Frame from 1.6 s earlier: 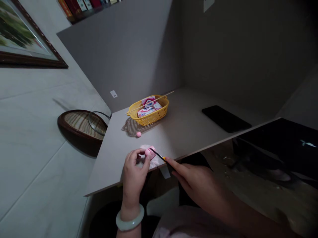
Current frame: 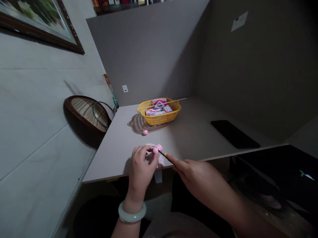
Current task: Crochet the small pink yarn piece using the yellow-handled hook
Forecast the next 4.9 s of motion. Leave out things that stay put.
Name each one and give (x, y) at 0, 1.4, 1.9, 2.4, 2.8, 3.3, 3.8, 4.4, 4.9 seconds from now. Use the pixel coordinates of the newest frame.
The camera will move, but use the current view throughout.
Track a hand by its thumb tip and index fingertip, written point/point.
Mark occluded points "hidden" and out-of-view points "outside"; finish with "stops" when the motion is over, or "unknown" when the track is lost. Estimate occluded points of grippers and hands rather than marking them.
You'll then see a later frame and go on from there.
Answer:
yellow utility knife: (166, 157) (171, 164) (173, 163) (169, 161) (166, 160) (166, 160) (163, 160) stops
left hand: (156, 151)/(155, 152) (156, 155)/(153, 147) (159, 155)/(160, 146) (161, 158)/(160, 148) (159, 157)/(159, 148) (157, 156)/(153, 146) (155, 157)/(153, 154) stops
right hand: (181, 169)/(165, 154) (183, 178)/(172, 163) (185, 177)/(173, 162) (182, 175)/(169, 161) (179, 174)/(166, 160) (179, 174)/(165, 160) (181, 178)/(165, 162) (179, 177)/(165, 162) (178, 176)/(164, 162)

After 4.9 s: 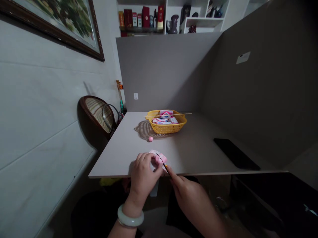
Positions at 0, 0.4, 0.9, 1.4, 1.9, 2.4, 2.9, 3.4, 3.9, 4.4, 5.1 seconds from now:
yellow utility knife: (167, 169) (168, 169) (169, 177) (170, 175) (168, 172) (167, 170) (166, 167) (166, 166) (168, 170) (169, 171) (165, 164)
right hand: (181, 185)/(168, 169) (182, 187)/(169, 171) (180, 194)/(169, 177) (182, 193)/(170, 175) (182, 192)/(168, 172) (182, 190)/(168, 172) (179, 185)/(166, 167) (180, 184)/(167, 166) (182, 189)/(169, 172) (183, 188)/(169, 171) (180, 184)/(166, 166)

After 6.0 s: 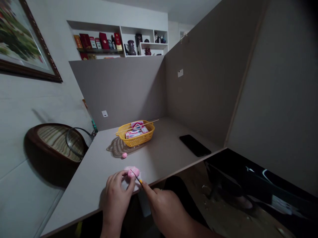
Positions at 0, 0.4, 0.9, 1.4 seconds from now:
right hand: (155, 201)/(142, 182) (158, 200)/(144, 184) (160, 201)/(146, 188) (155, 197)/(143, 184)

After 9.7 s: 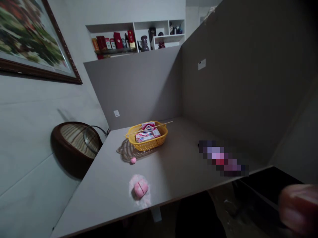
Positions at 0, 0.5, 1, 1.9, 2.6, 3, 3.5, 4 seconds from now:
yellow utility knife: hidden hidden (124, 193) (162, 189) (156, 195) (159, 199) (157, 202) (154, 205)

